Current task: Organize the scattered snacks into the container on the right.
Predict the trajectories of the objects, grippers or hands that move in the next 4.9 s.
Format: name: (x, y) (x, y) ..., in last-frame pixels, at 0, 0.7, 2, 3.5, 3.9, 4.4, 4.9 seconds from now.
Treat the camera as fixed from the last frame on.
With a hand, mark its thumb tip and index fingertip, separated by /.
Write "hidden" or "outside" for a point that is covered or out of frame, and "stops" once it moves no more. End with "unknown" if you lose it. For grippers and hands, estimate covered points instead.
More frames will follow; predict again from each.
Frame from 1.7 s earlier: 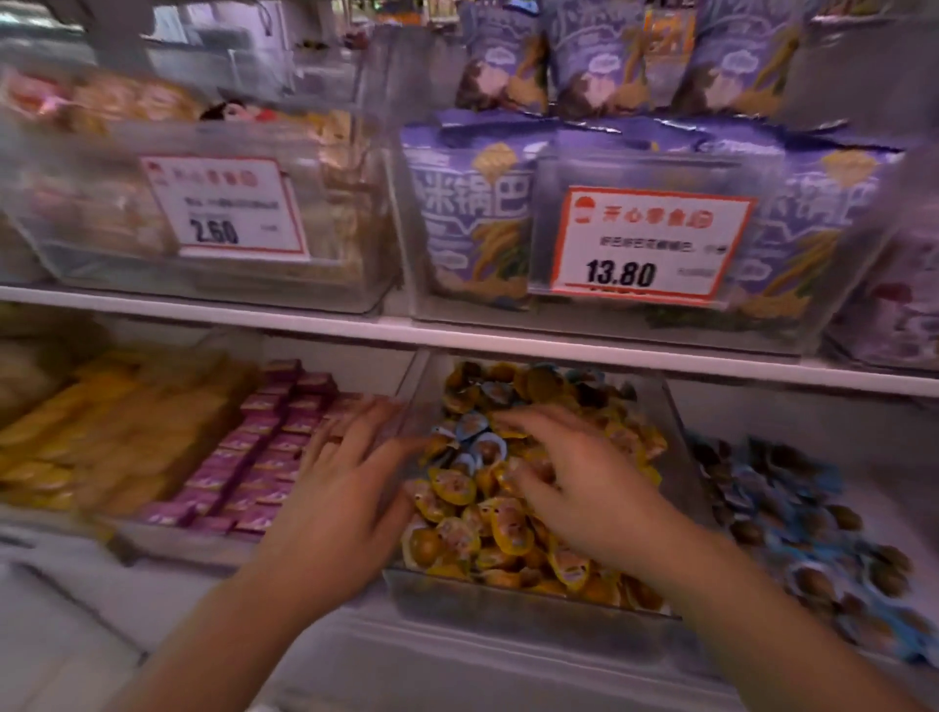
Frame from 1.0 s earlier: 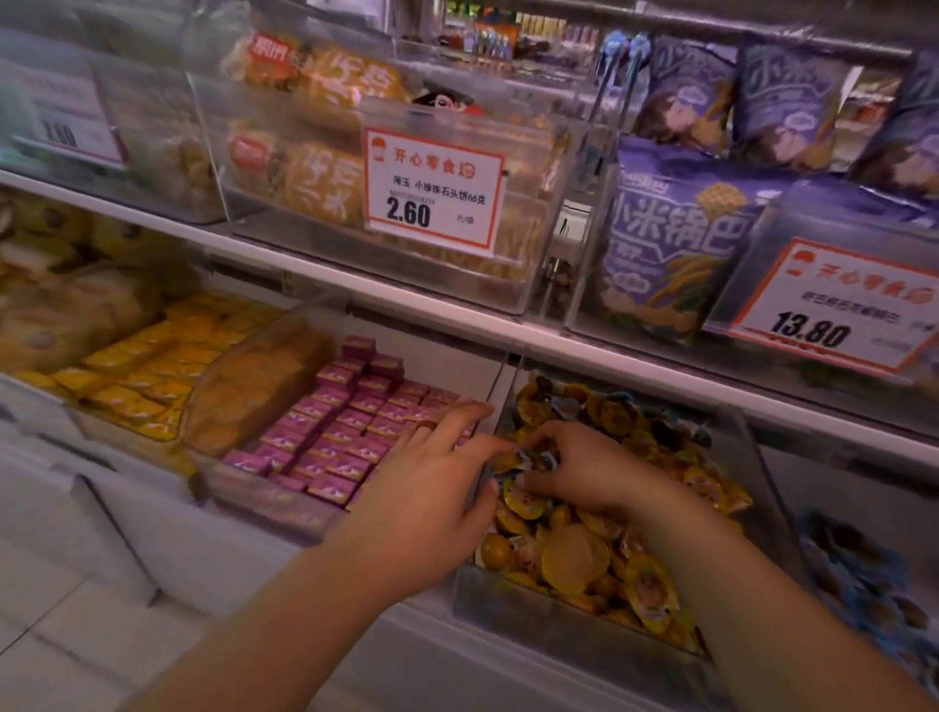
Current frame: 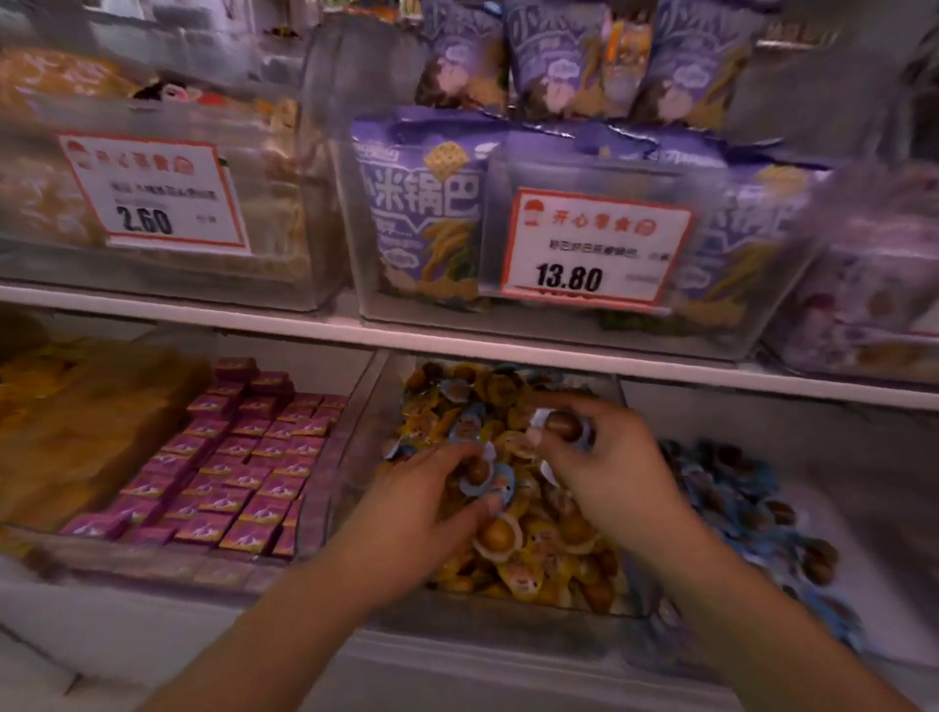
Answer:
bunch of blue snack cups: (559, 433) (586, 454) hidden hidden hidden hidden hidden
blue snack cup: (478, 473) (476, 448) hidden hidden hidden hidden hidden
blue snack cup: hidden (506, 480) (504, 467) (394, 438) (518, 451) (655, 460) hidden
bunch of blue snack cups: hidden hidden hidden (513, 427) (560, 490) (663, 489) hidden
left hand: (499, 500)/(488, 445) (476, 438)/(478, 408) (487, 454)/(506, 445) (418, 427)/(414, 403) (522, 453)/(508, 416) (630, 484)/(628, 414) (587, 527)/(586, 468)
right hand: (527, 431)/(523, 409) (563, 407)/(553, 419) (692, 432)/(674, 427) (501, 437)/(505, 408) (538, 443)/(513, 439) (630, 432)/(620, 415) (747, 419)/(728, 418)

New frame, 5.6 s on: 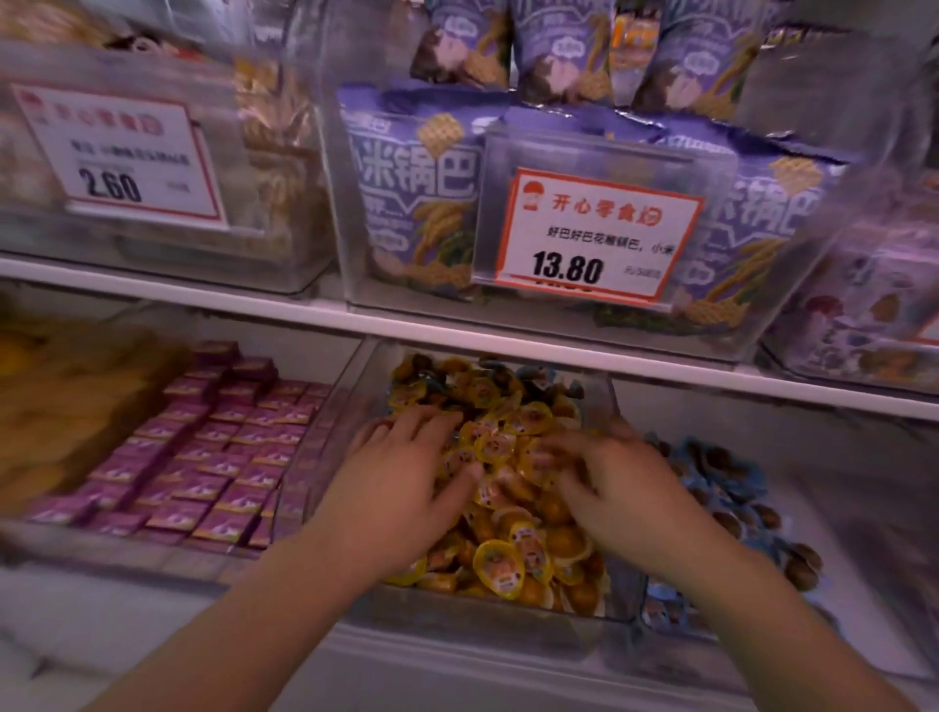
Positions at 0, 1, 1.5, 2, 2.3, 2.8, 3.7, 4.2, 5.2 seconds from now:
handful of blue snack cups: hidden (522, 393) (539, 395) (543, 394) (515, 373) (483, 496) (541, 456) (710, 447) hidden
left hand: (480, 467)/(465, 416) (475, 384)/(478, 372) (543, 416)/(528, 371) (550, 418)/(548, 387) (542, 387)/(526, 369) (526, 513)/(524, 446) (518, 434)/(542, 393) (592, 474)/(607, 435) (550, 430)/(530, 401)
right hand: (556, 466)/(535, 449) (602, 446)/(581, 426) (605, 444)/(582, 422) (600, 443)/(585, 423) (598, 445)/(581, 426) (508, 444)/(488, 442) (517, 425)/(487, 421) (693, 420)/(678, 421) (612, 447)/(581, 425)

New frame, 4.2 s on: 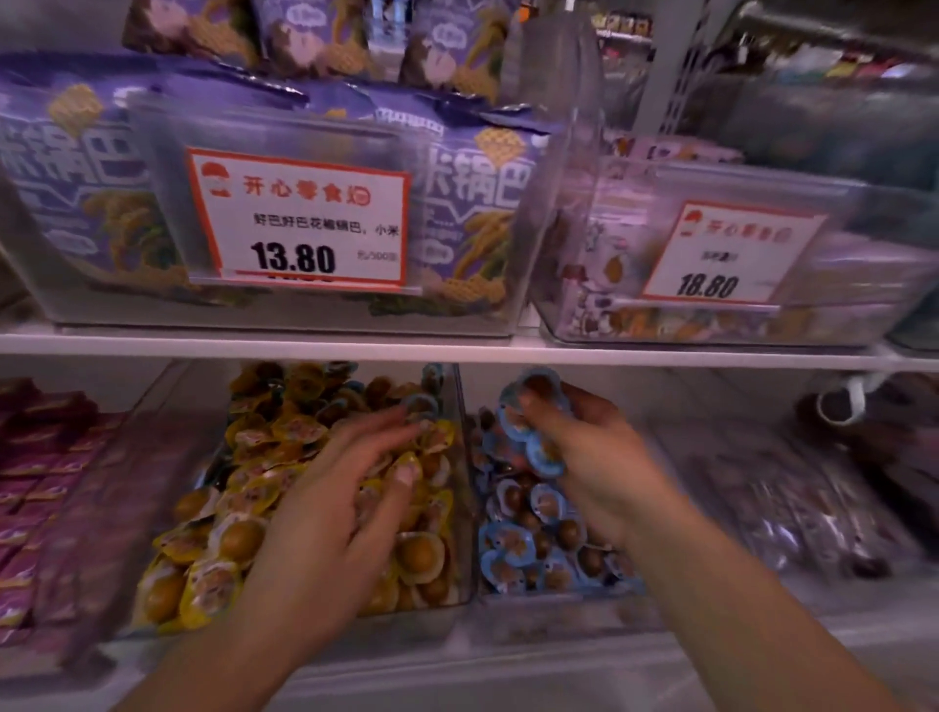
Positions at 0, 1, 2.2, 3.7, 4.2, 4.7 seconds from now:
blue snack cup: hidden hidden hidden (354, 424) (348, 430) (478, 491)
blue snack cup: hidden hidden hidden hidden (244, 429) (434, 449)
left hand: (410, 468)/(428, 424) (381, 427)/(373, 398) (429, 445)/(433, 391) (222, 442)/(255, 395) (253, 438)/(259, 394) (423, 480)/(413, 387)
right hand: (518, 394)/(509, 397) (447, 433)/(417, 416) (484, 414)/(464, 407) (346, 411)/(340, 405) (335, 429)/(327, 418) (429, 422)/(411, 415)

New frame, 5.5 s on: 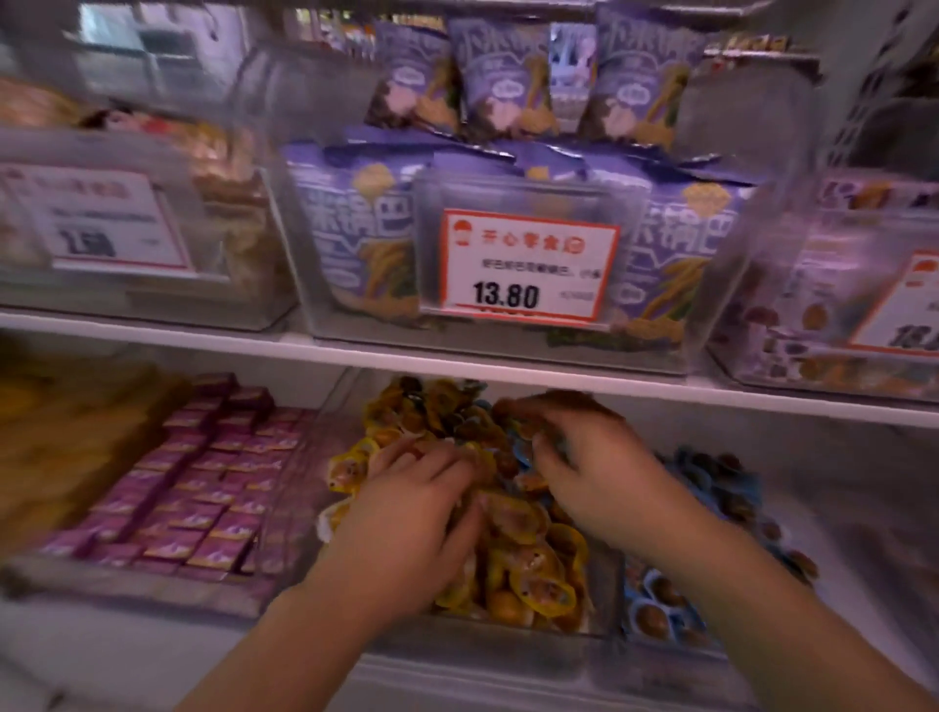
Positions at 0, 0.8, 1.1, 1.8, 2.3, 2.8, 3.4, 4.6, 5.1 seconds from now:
bunch of blue snack cups: hidden hidden (453, 438) (557, 490) (516, 515) (686, 518) hidden hidden hidden
blue snack cup: hidden hidden hidden (447, 490) (444, 451) (652, 453) hidden hidden hidden
left hand: (481, 499)/(487, 479) (415, 493)/(429, 457) (412, 469)/(414, 418) (464, 497)/(458, 483) (450, 456)/(454, 426) (532, 501)/(544, 458) (524, 539)/(502, 532) (436, 508)/(418, 442) (434, 500)/(421, 439)
right hand: (531, 433)/(501, 406) (433, 445)/(435, 429) (464, 444)/(460, 427) (522, 413)/(510, 427) (501, 460)/(481, 457) (621, 435)/(622, 465) (663, 455)/(631, 450) (481, 408)/(515, 419) unknown

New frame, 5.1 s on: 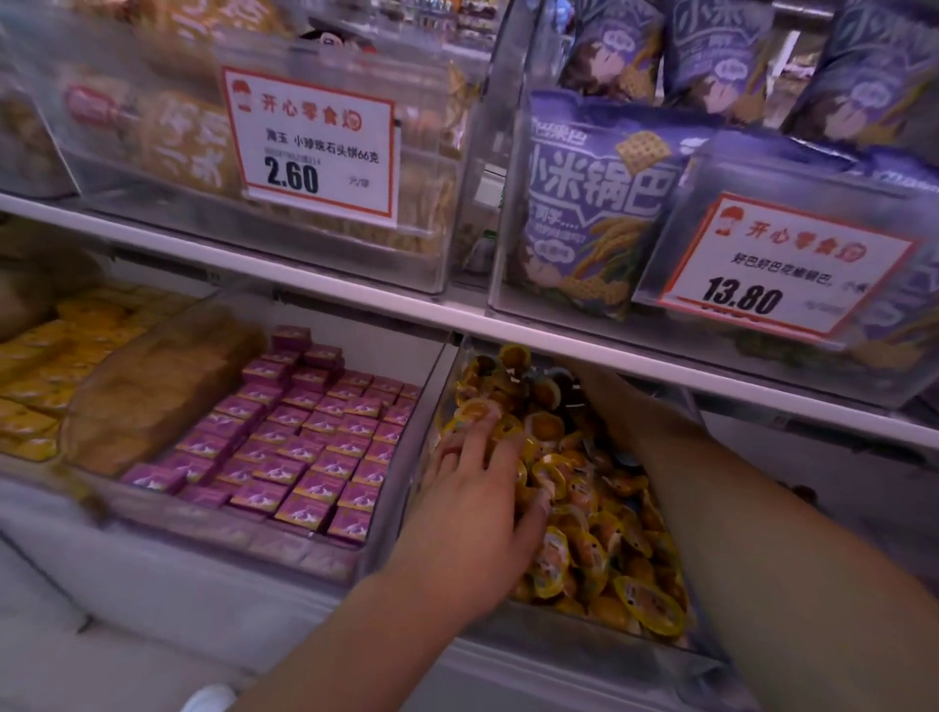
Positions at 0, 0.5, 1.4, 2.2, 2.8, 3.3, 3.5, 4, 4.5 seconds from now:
bunch of blue snack cups: hidden hidden (586, 486) (665, 485) (815, 531) hidden hidden hidden hidden
blue snack cup: hidden hidden (638, 597) (638, 597) (638, 597) (650, 597) (647, 590) (507, 437) (523, 442)
blue snack cup: hidden hidden hidden hidden (558, 453) (558, 453) (558, 453) (558, 453) (575, 528)
left hand: (548, 492)/(525, 427) (541, 447)/(502, 370) (576, 499)/(582, 459) (664, 513)/(643, 417) (642, 512)/(612, 503) (673, 629)/(637, 559) (663, 629)/(638, 565) (522, 419)/(503, 424) (525, 426)/(543, 416)

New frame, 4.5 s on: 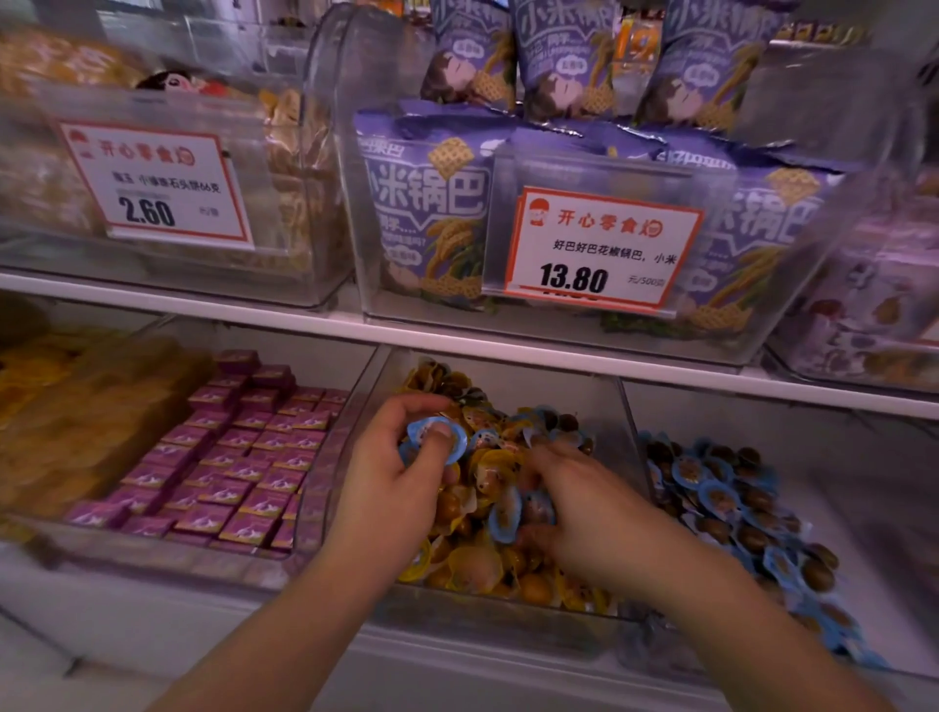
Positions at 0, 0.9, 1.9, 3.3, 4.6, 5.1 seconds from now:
blue snack cup: (434, 437) (480, 425) hidden hidden hidden hidden
blue snack cup: (511, 514) (538, 454) hidden hidden hidden hidden
bunch of blue snack cups: hidden hidden (570, 430) (534, 434) hidden hidden
left hand: (440, 422)/(452, 410) (481, 417)/(498, 397) (529, 463)/(522, 439) (479, 462)/(485, 463) (539, 458)/(545, 440) (533, 504)/(539, 481)
right hand: (511, 524)/(520, 485) (537, 439)/(530, 428) (744, 422)/(734, 422) (531, 416)/(535, 426) (732, 456)/(719, 457) (679, 409)/(653, 408)

